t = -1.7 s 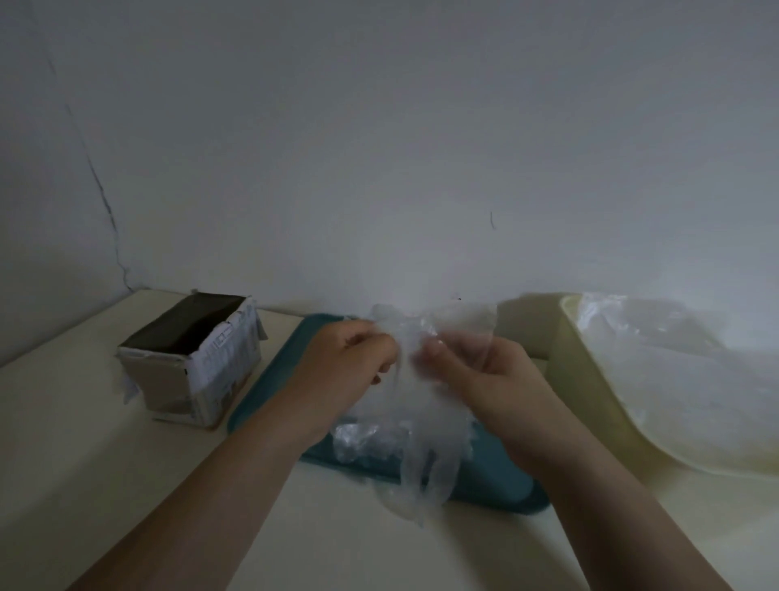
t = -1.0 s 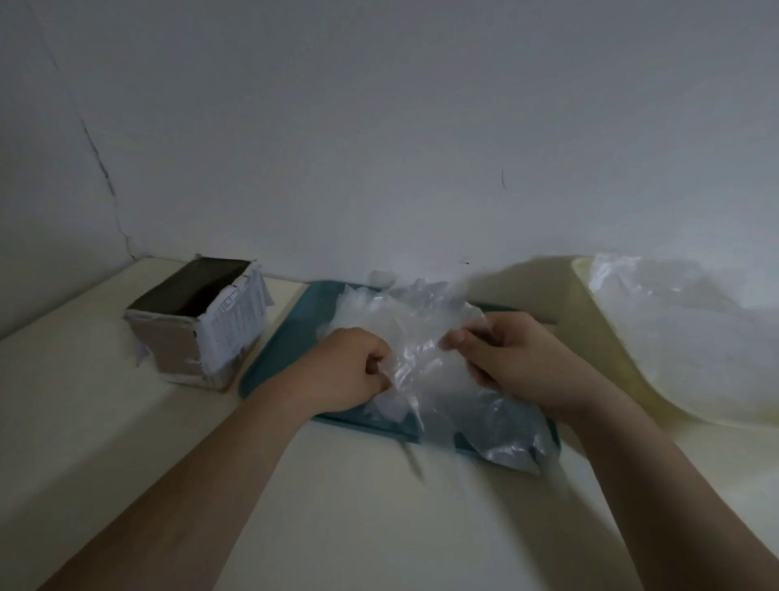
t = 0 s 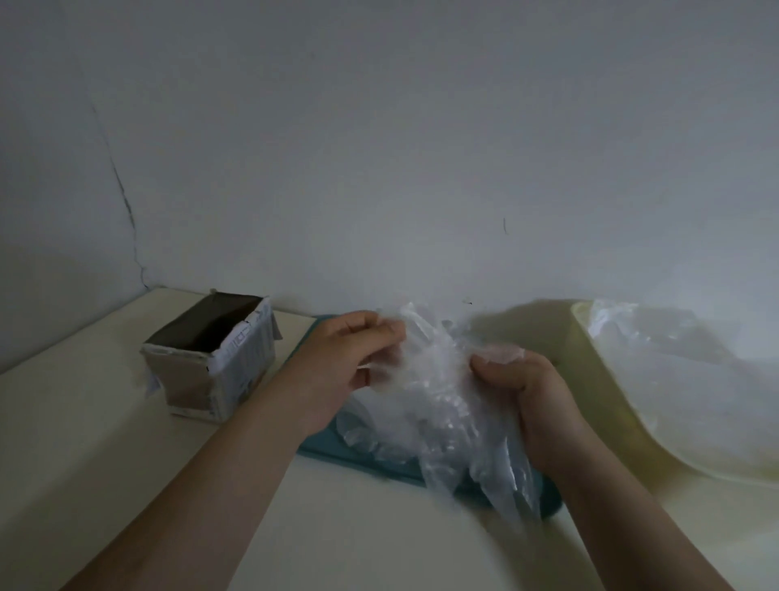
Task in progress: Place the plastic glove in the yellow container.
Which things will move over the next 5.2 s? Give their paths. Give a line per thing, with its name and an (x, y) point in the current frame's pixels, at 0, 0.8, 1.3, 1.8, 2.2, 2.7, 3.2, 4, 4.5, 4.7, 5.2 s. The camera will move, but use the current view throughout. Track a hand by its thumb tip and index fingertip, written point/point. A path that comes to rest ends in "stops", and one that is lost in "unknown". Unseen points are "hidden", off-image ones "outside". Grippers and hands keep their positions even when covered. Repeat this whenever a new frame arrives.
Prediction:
clear plastic glove: (489, 433) (654, 516) (593, 476) (602, 437) (758, 375) (668, 384) hidden hidden hidden hidden hidden
clear plastic glove: (420, 378) (476, 387) (462, 422) (474, 415) (540, 368) (606, 313) (696, 364) (647, 379) hidden hidden hidden
left hand: (403, 330)/(406, 338) (450, 299)/(434, 309) (509, 302)/(494, 305) (441, 296)/(499, 357) (530, 300)/(534, 304) (594, 213)/(621, 211) (689, 337)/(684, 313) (527, 345)/(522, 323) (394, 419)/(401, 416) (391, 406)/(403, 405) (418, 388)/(419, 367)
right hand: (470, 371)/(456, 371) (618, 388)/(582, 396) (584, 377)/(560, 393) (627, 358)/(603, 371) outside/(760, 293) (667, 314)/(670, 342) outside (610, 405)/(605, 383) (495, 375)/(469, 363) (447, 405)/(444, 384) (435, 375)/(445, 390)

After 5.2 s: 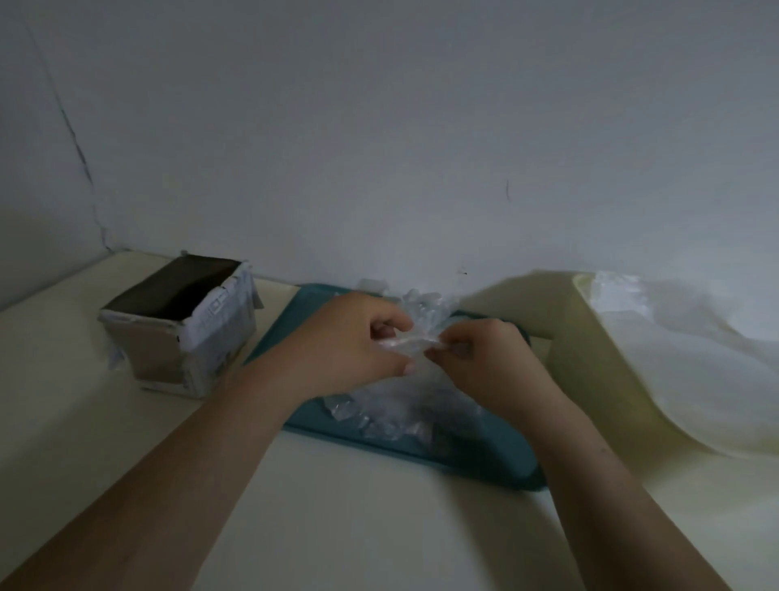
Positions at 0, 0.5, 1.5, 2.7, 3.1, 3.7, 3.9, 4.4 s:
clear plastic glove: (411, 359) (409, 370) (414, 350) (445, 347) (384, 345) (485, 446) (464, 493) (449, 443)
left hand: (412, 361)/(414, 339) (408, 368)/(377, 358) (415, 327)/(386, 339) (413, 291)/(422, 313) (381, 303)/(386, 302) (357, 374)/(390, 370) (386, 381)/(391, 370) (387, 312)/(391, 323)
right hand: (429, 347)/(440, 363) (419, 385)/(422, 323) (446, 314)/(443, 340) (472, 292)/(459, 313) (487, 274)/(480, 279) (451, 353)/(431, 356) (432, 411)/(419, 415) (446, 357)/(432, 359)

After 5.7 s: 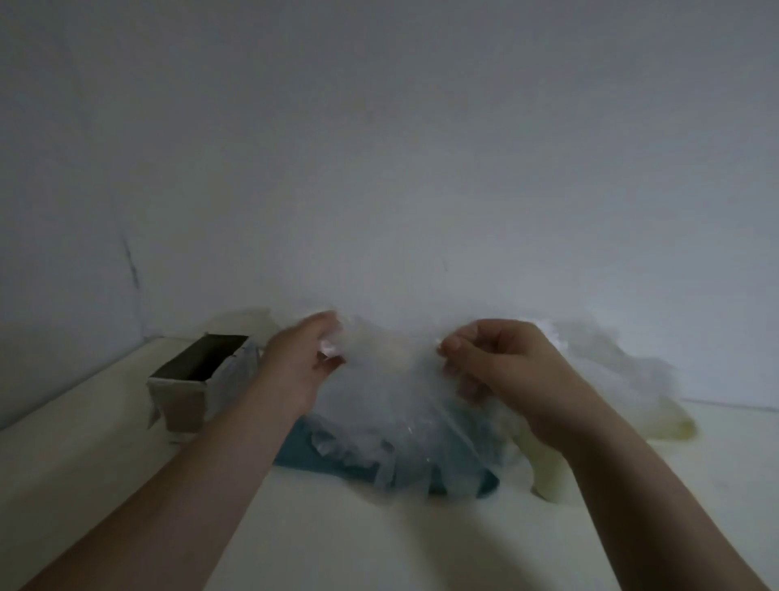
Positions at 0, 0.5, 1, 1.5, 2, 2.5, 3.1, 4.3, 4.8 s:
clear plastic glove: (456, 414) (588, 378) hidden hidden hidden hidden hidden hidden hidden
clear plastic glove: (359, 384) (475, 320) (579, 352) (573, 373) (575, 381) hidden hidden hidden hidden
clear plastic glove: hidden hidden hidden hidden hidden hidden (379, 399) (414, 436) (422, 452)
left hand: (342, 315)/(344, 317) (465, 285)/(475, 297) (578, 320)/(576, 317) (559, 333)/(545, 320) (483, 359)/(484, 349) (365, 426)/(365, 421) (380, 377)/(381, 372) (348, 415)/(355, 404) (344, 412)/(348, 414)
right hand: (450, 343)/(443, 356) (614, 295)/(615, 316) (615, 329)/(612, 309) (568, 344)/(554, 341) (536, 409)/(538, 391) (408, 391)/(393, 377) (376, 397)/(375, 394) (383, 397)/(382, 402) (410, 405)/(391, 416)

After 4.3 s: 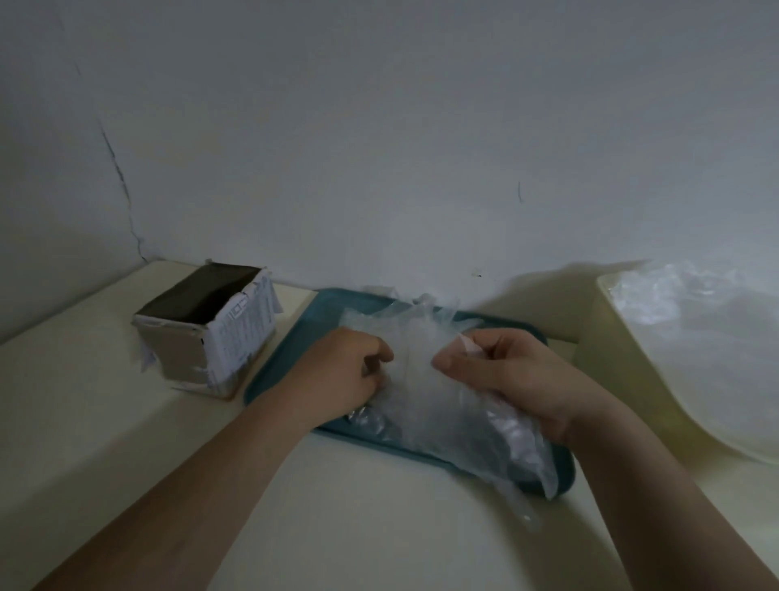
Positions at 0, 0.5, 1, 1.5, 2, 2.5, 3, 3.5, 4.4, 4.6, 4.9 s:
clear plastic glove: (481, 420) (490, 440) (442, 445) (461, 413) (480, 375) (575, 405) (772, 351) hidden hidden hidden hidden
clear plastic glove: hidden hidden (395, 355) (393, 343) (376, 338) (443, 371) (602, 317) outside (679, 361) (667, 362) hidden
left hand: (384, 373)/(393, 361) (380, 370)/(385, 372) (392, 328)/(397, 331) (355, 242)/(376, 271) (363, 281)/(357, 304) (464, 290)/(474, 295) (599, 239)/(619, 240) outside (609, 262)/(604, 236) (581, 284)/(582, 264) (486, 347)/(499, 343)
right hand: (440, 365)/(439, 371) (473, 376)/(451, 391) (431, 370)/(413, 377) (457, 353)/(447, 356) (495, 311)/(483, 311) (583, 339)/(560, 348) outside outside (625, 377)/(610, 361) (631, 387)/(615, 363) (658, 345)/(647, 326)

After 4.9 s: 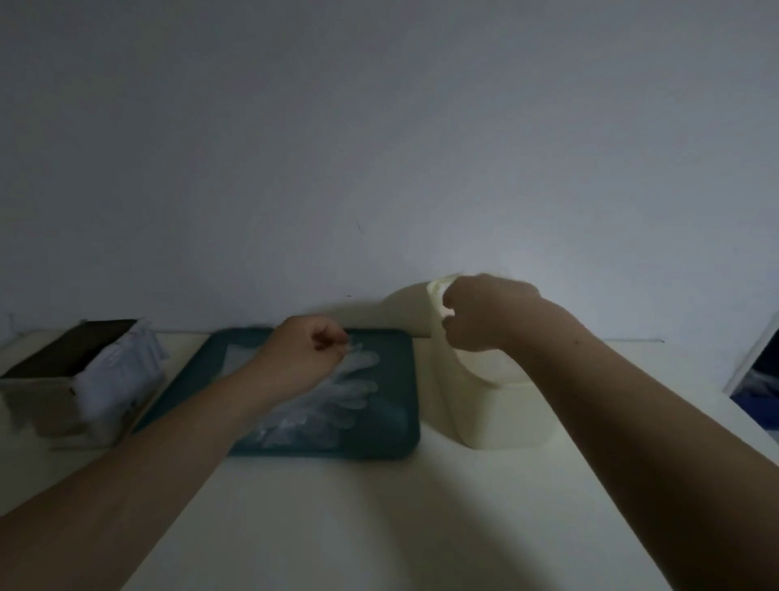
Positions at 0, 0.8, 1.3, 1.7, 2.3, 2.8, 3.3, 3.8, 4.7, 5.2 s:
clear plastic glove: hidden (289, 388) (282, 366) (291, 376) (302, 424) (272, 422) (314, 383) (454, 329) hidden hidden
clear plastic glove: hidden hidden hidden hidden (276, 385) (257, 364) (251, 359) (363, 324) (494, 287) (498, 338)
left hand: (341, 349)/(348, 344) (279, 375)/(277, 378) (255, 335)/(257, 338) (261, 345)/(253, 347) (265, 396)/(259, 395) (249, 350)/(244, 359) (219, 295)/(257, 322) (343, 274)/(354, 280) (492, 182)/(501, 196) (469, 285)/(470, 272)
right hand: (449, 322)/(449, 310) (273, 414)/(274, 352) (308, 342)/(301, 354) (295, 332)/(270, 355) (287, 395)/(307, 409) (268, 392)/(273, 400) (295, 336)/(291, 343) (454, 273)/(446, 279) (534, 274)/(528, 248) (490, 300)/(472, 272)

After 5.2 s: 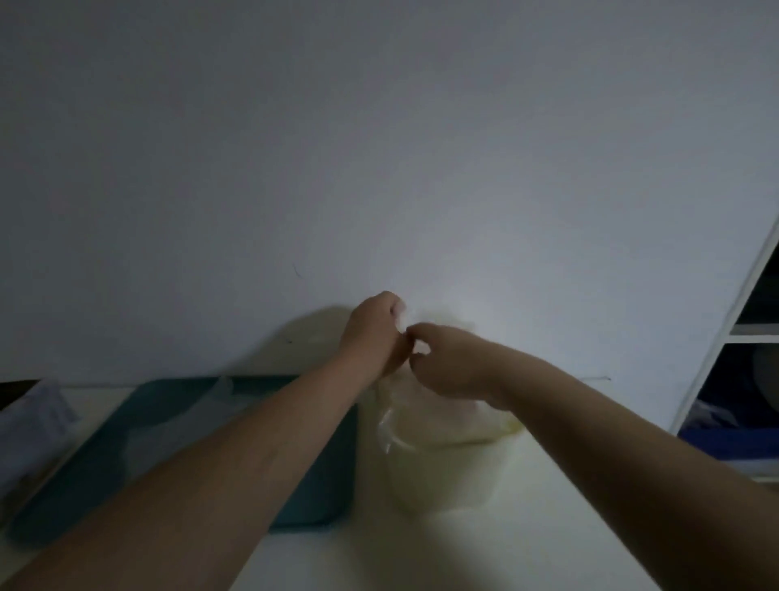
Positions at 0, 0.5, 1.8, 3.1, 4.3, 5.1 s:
clear plastic glove: hidden hidden (212, 425) (267, 513) (333, 421) hidden
clear plastic glove: hidden hidden (202, 498) (206, 451) (209, 492) (393, 348)
left hand: (403, 333)/(405, 319) (295, 379)/(297, 365) (180, 393)/(178, 389) (170, 453)/(148, 460) (253, 396)/(237, 367) (391, 285)/(394, 288)
right hand: (416, 353)/(403, 321) (401, 415)/(404, 402) (241, 386)/(230, 406) (231, 448)/(245, 464) (346, 356)/(336, 363) unknown

